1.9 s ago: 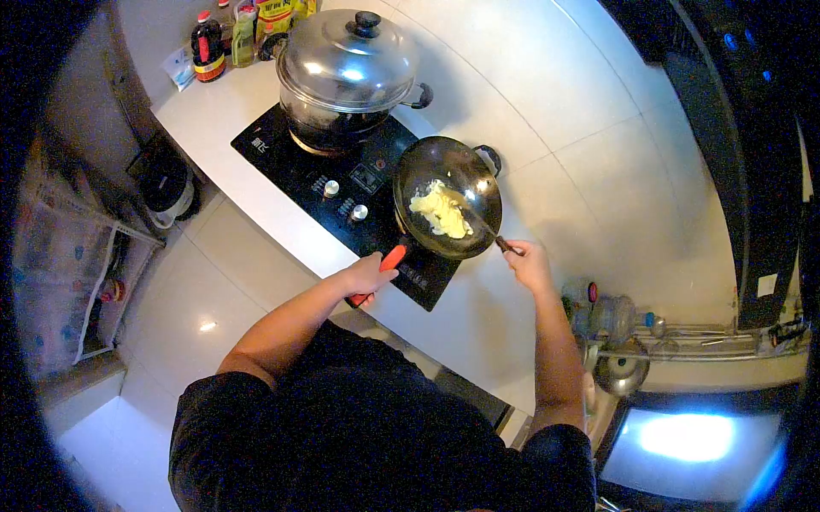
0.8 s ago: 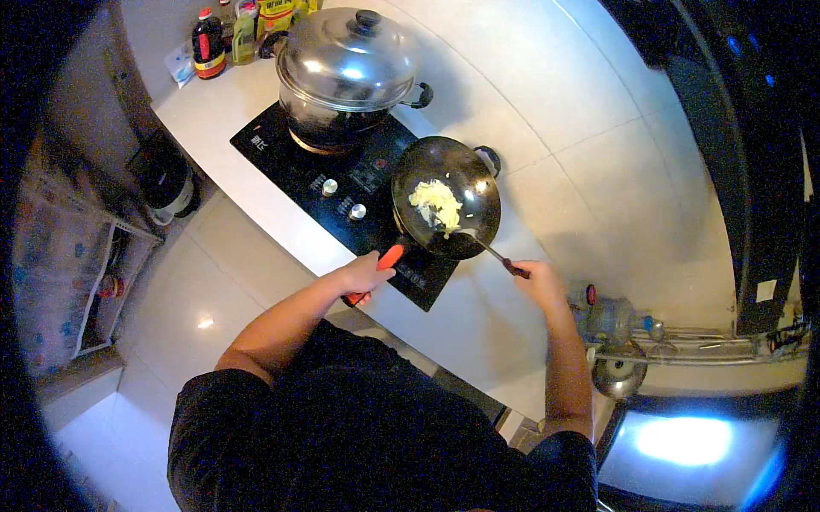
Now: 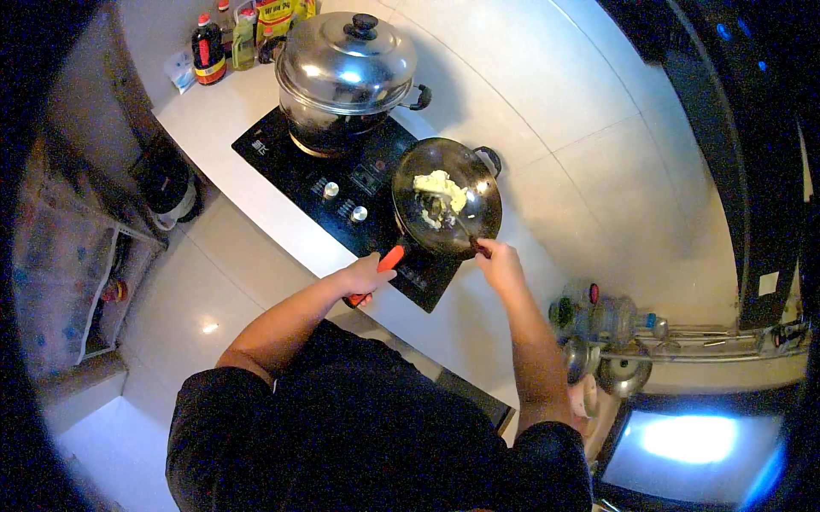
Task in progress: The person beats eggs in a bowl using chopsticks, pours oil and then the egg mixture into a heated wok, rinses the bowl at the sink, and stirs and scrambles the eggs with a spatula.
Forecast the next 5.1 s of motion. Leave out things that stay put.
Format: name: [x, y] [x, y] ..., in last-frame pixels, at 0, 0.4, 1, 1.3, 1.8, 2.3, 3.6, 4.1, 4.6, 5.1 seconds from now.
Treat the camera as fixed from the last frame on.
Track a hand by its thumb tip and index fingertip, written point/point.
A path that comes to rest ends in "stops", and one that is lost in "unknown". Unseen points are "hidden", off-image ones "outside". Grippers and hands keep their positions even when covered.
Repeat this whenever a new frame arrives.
metal spatula with dark handle: [461, 229] [466, 221] [458, 227] [458, 228] [467, 217] [471, 235] [457, 222] [455, 240] [471, 255] [469, 233]
yellow scrambled eggs: [439, 193] [440, 195] [440, 197] [441, 198] [439, 197] [440, 207] [430, 208] [428, 221] [435, 201] [436, 209]
right hand: [483, 257]/[483, 243] [485, 254]/[486, 240] [481, 263]/[482, 249] [481, 265]/[481, 251] [486, 245]/[489, 232] [487, 262]/[489, 248] [474, 252]/[476, 238] [480, 274]/[480, 257] [493, 284]/[491, 270] [493, 268]/[491, 253]

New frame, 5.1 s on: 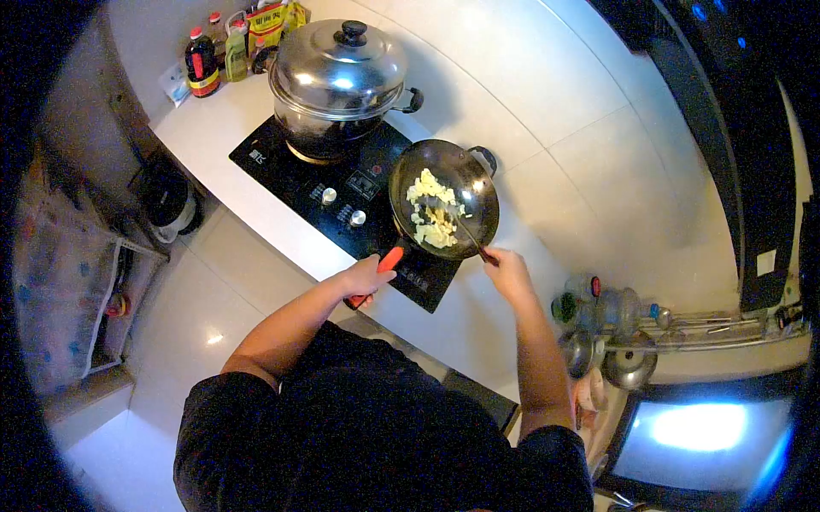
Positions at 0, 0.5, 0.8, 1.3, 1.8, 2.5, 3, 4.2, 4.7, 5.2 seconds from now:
metal spatula with dark handle: [466, 233] [471, 233] [451, 239] [470, 244] [448, 223] [473, 260] [449, 233] [473, 231] [474, 267] [468, 245]
yellow scrambled eggs: [433, 210] [431, 197] [431, 193] [423, 217] [433, 194] [430, 210] [432, 198] [431, 207] [433, 216] [439, 195]
right hand: [492, 266]/[489, 251] [488, 259]/[489, 247] [472, 269]/[473, 255] [494, 281]/[490, 264] [464, 258]/[466, 243] [503, 291]/[499, 276] [472, 269]/[469, 252] [484, 262]/[485, 245] [503, 295]/[497, 281] [488, 275]/[486, 259]

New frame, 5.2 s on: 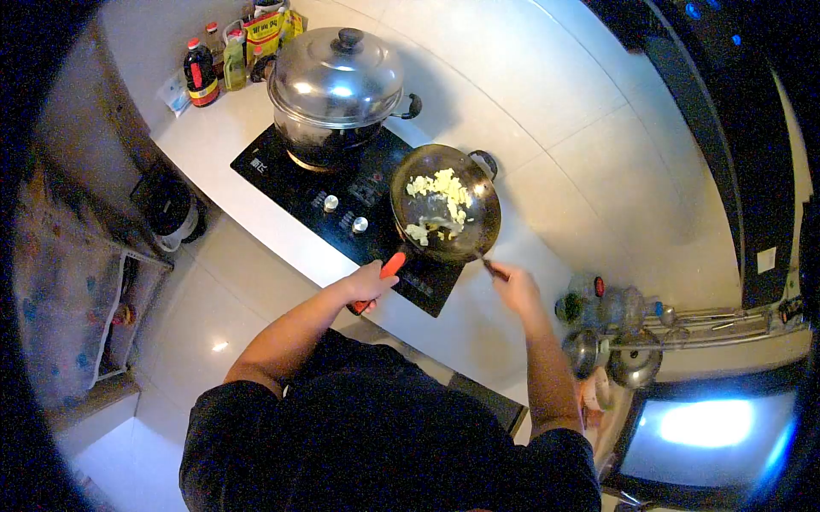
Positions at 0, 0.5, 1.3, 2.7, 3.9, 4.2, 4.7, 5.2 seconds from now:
metal spatula with dark handle: [470, 247] [471, 223] [459, 231] [476, 240] [479, 231] [472, 249] [475, 233] [468, 220]
yellow scrambled eggs: [439, 198] [428, 206] [434, 228] [435, 228] [436, 230] [434, 230] [429, 200] [428, 206]
right hand: [491, 277]/[488, 261] [484, 258]/[485, 241] [479, 266]/[478, 250] [498, 272]/[494, 258] [496, 264]/[492, 252] [498, 279]/[493, 264] [493, 257]/[492, 245] [479, 248]/[480, 235]

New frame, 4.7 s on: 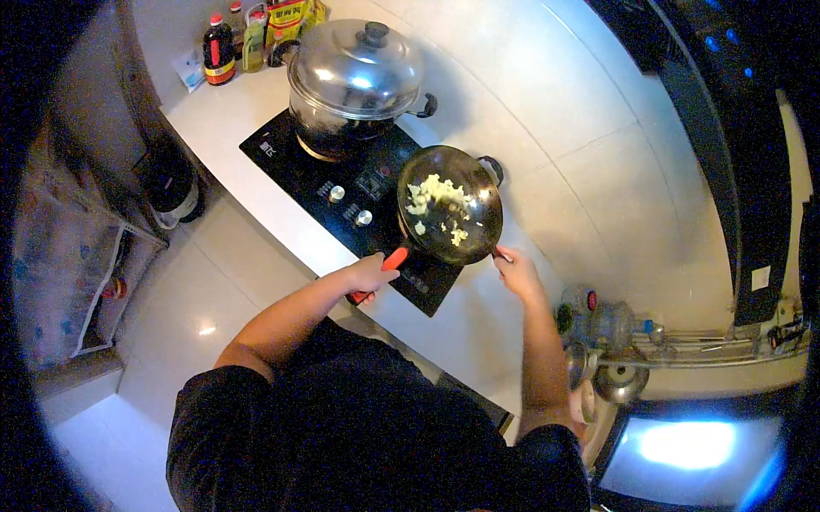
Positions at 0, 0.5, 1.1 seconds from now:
metal spatula with dark handle: [479, 237] [473, 223] [451, 236]
right hand: [495, 261]/[495, 250] [482, 252]/[483, 239] [465, 270]/[466, 252]

